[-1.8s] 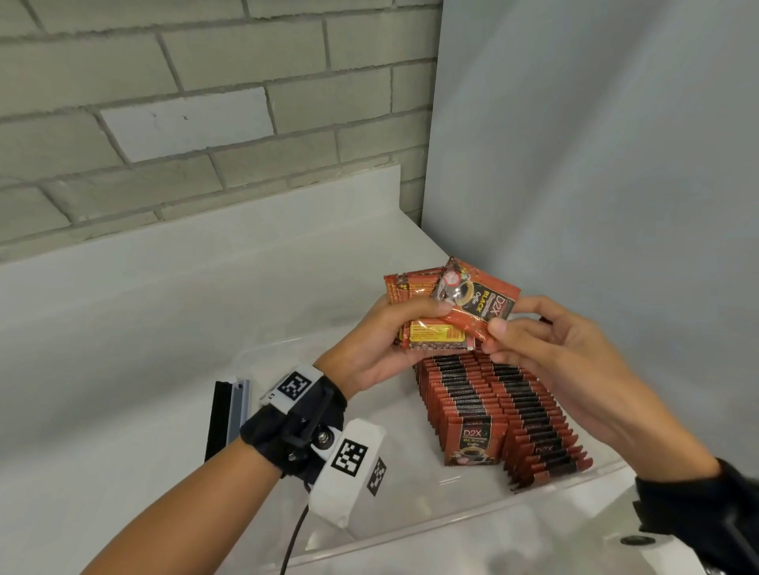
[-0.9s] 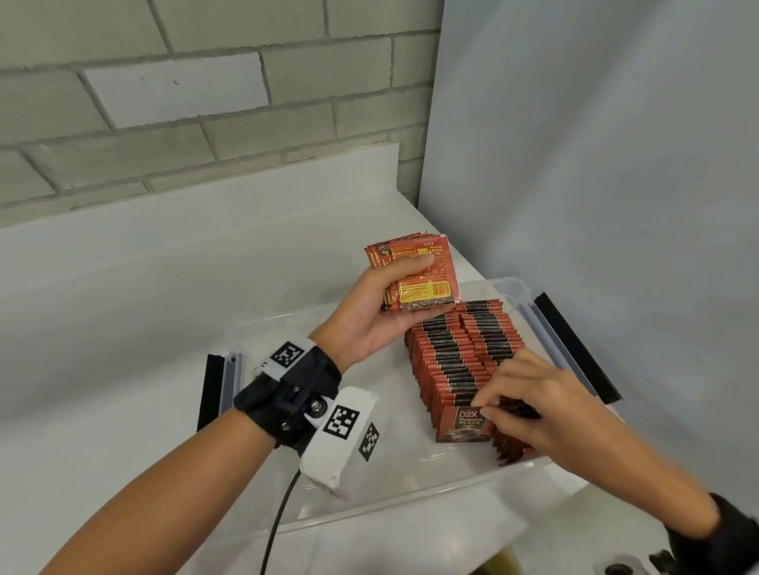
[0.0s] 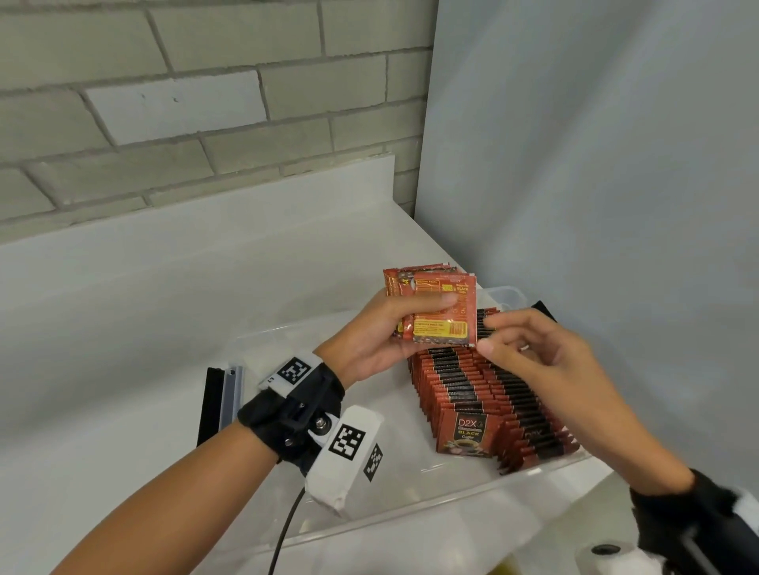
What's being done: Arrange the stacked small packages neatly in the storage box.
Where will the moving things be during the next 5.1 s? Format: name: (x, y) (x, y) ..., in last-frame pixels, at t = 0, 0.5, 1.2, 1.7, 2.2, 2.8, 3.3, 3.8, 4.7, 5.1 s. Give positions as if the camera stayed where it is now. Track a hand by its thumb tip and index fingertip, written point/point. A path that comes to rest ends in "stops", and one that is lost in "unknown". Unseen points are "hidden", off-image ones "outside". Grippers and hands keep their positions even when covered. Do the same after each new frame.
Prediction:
stack of red coffee sachets: (415, 299) (436, 331) (417, 294) (427, 310) (419, 294) (424, 296) (422, 295) (412, 289) (408, 289) (406, 277)
red coffee sachet: (444, 309) (487, 308) (472, 323) (486, 299) (479, 345) (466, 441) (462, 446) (469, 442) stops
red coffee sachet: hidden hidden hidden hidden hidden hidden hidden (443, 315) (474, 307) (465, 459)
left hand: (454, 299)/(464, 283) (450, 275)/(481, 313) (454, 297)/(468, 281) (468, 332)/(483, 304) (450, 267)/(462, 266) (439, 269)/(459, 270) (440, 283)/(453, 271) (455, 302)/(470, 273) (443, 264)/(450, 255) (428, 258)/(444, 257)
right hand: (483, 348)/(482, 326) (494, 334)/(499, 333) (492, 331)/(493, 316) (505, 268)/(491, 243) (508, 342)/(507, 339) (470, 427)/(494, 432) (474, 431)/(489, 426) (463, 326)/(470, 308) (496, 315)/(494, 311) (474, 461)/(475, 459)

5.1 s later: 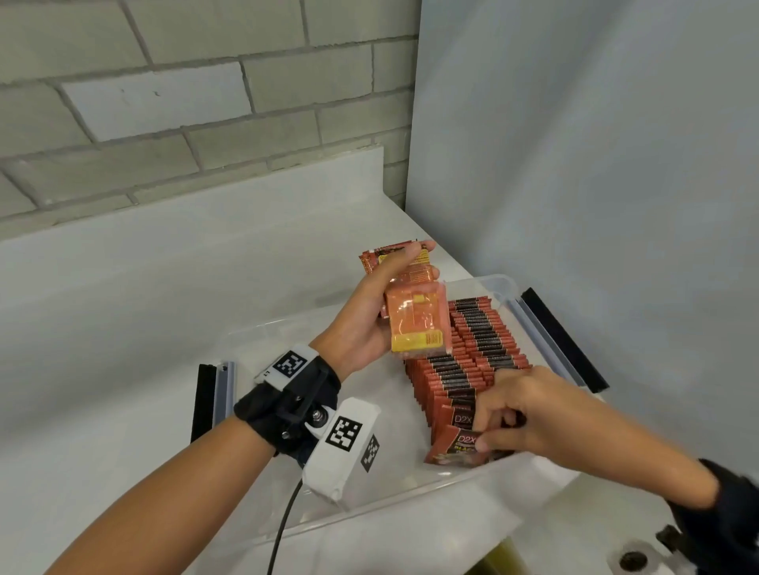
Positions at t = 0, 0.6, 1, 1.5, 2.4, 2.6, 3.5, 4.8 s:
red coffee sachet: (417, 318) (397, 452) (393, 458) (390, 466) (439, 286) (433, 274) (468, 423) (466, 444)
left hand: (417, 247)/(434, 246) (424, 266)/(434, 244) (407, 250)/(423, 235) (385, 227)/(417, 231) (423, 270)/(440, 260) (417, 259)/(432, 245) (407, 256)/(419, 236) (434, 276)/(442, 258)
right hand: (468, 446)/(469, 444) (468, 426)/(480, 412) (387, 448)/(368, 404) (386, 443)/(361, 428) (457, 287)/(448, 251) (450, 307)/(456, 263) (477, 415)/(480, 414) (464, 303)/(461, 289)

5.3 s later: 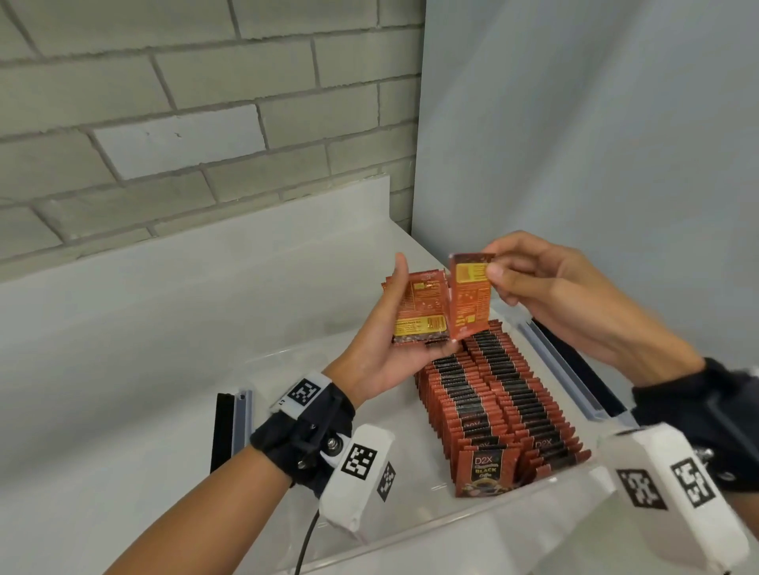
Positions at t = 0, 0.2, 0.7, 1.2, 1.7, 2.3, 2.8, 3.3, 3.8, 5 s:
stack of red coffee sachets: (420, 306) (425, 319) (407, 300) (416, 308) (406, 297) (414, 302) (413, 302) (417, 303) (431, 330) (415, 303)
red coffee sachet: (471, 295) (469, 313) (462, 302) (479, 310) (475, 304) (491, 436) (490, 477) (496, 482) stops
red coffee sachet: hidden hidden hidden hidden hidden hidden hidden hidden (459, 299) (474, 316)
left hand: (411, 259)/(460, 283) (459, 289)/(478, 303) (450, 299)/(462, 278) (458, 314)/(462, 294) (453, 305)/(457, 275) (435, 283)/(447, 276) (432, 294)/(446, 274) (445, 303)/(446, 289) (409, 261)/(475, 294) (457, 320)/(465, 285)
right hand: (489, 271)/(476, 264) (480, 281)/(470, 276) (481, 272)/(467, 272) (487, 272)/(463, 252) (492, 327)/(495, 322) (519, 431)/(521, 437) (498, 469)/(514, 469) (491, 448)/(497, 418) (477, 313)/(476, 302) (494, 300)/(483, 292)

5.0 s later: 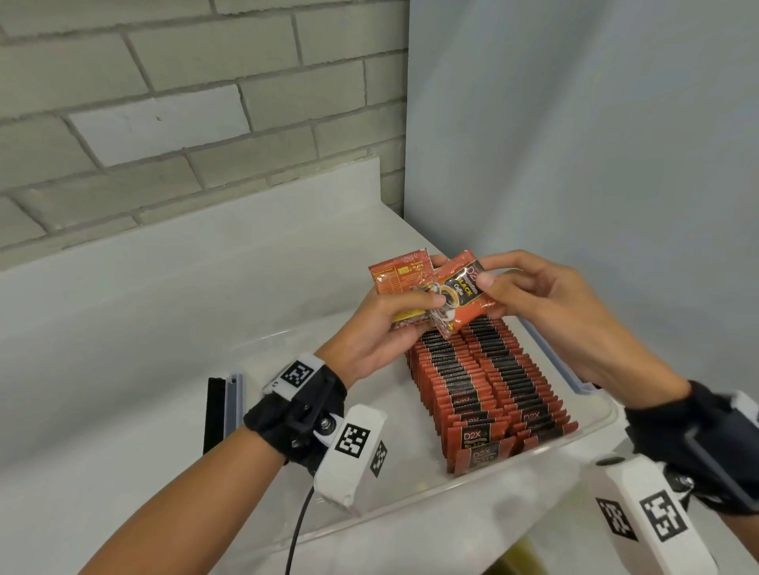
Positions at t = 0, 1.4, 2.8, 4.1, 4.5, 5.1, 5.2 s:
stack of red coffee sachets: (402, 282) (410, 285) (412, 277) (409, 277) (411, 270) (433, 278) (442, 260)
red coffee sachet: (459, 293) (478, 452) (482, 452) hidden hidden hidden hidden
red coffee sachet: hidden hidden (468, 308) (483, 452) (480, 456) (486, 459) (486, 459)
left hand: (444, 298)/(452, 263) (432, 281)/(447, 258) (444, 283)/(454, 260) (414, 255)/(425, 252) (409, 250)/(432, 251) (433, 255)/(463, 256) (408, 238)/(459, 239)
right hand: (479, 276)/(470, 269) (482, 444)/(499, 431) (498, 273)/(481, 262) (488, 447)/(489, 448) (488, 457)/(498, 452) (445, 297)/(447, 277) (458, 280)/(458, 266)

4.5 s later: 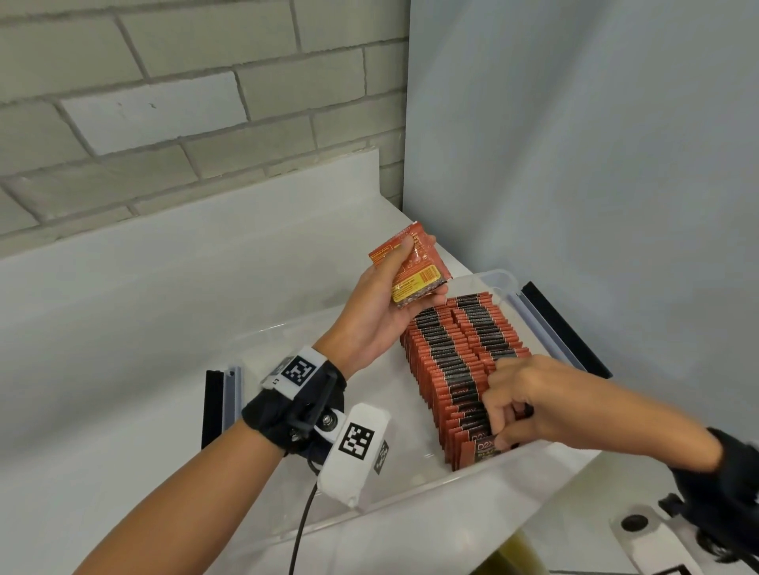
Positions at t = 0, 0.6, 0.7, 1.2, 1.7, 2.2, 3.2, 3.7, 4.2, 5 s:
stack of red coffee sachets: (412, 263) (434, 270) (444, 253) (443, 277) (428, 292) (439, 331) (489, 447) hidden hidden hidden
left hand: (410, 242)/(433, 243) (434, 247)/(464, 249) (410, 230)/(461, 232) (425, 259)/(435, 258) (402, 295)/(401, 299) (412, 345)/(400, 346) (434, 361)/(450, 432) (438, 361)/(465, 411) (439, 361)/(473, 419) (446, 365)/(470, 444)
right hand: (487, 450)/(498, 445) (446, 290)/(448, 270) (460, 272)/(459, 259) (486, 257)/(477, 233) (480, 279)/(463, 286) (503, 325)/(487, 321) (492, 448)/(493, 427) (520, 412)/(469, 400) (502, 424)/(452, 399) (544, 433)/(503, 453)

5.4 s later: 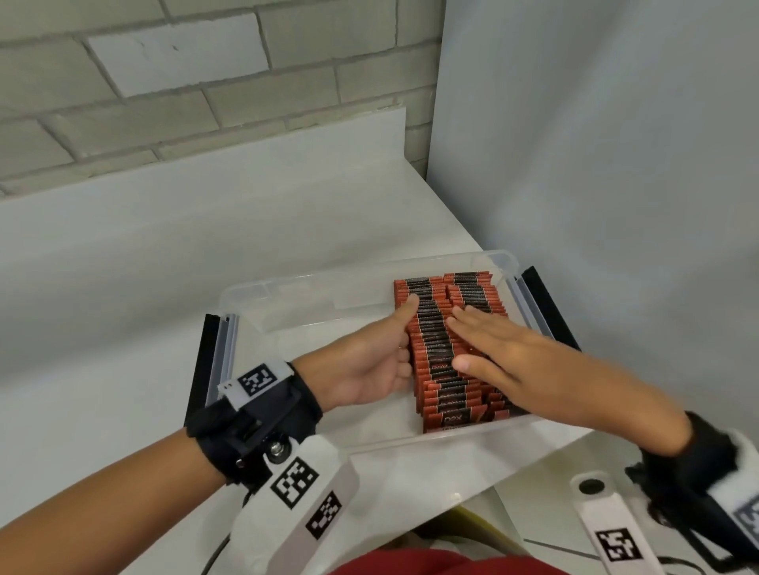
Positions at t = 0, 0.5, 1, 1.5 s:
left hand: (422, 300)/(448, 348) (408, 265)/(442, 306) (401, 275)/(432, 311) (430, 321)/(452, 409)
right hand: (457, 363)/(438, 311) (419, 330)/(437, 280) (445, 367)/(450, 307) (482, 429)/(439, 424)

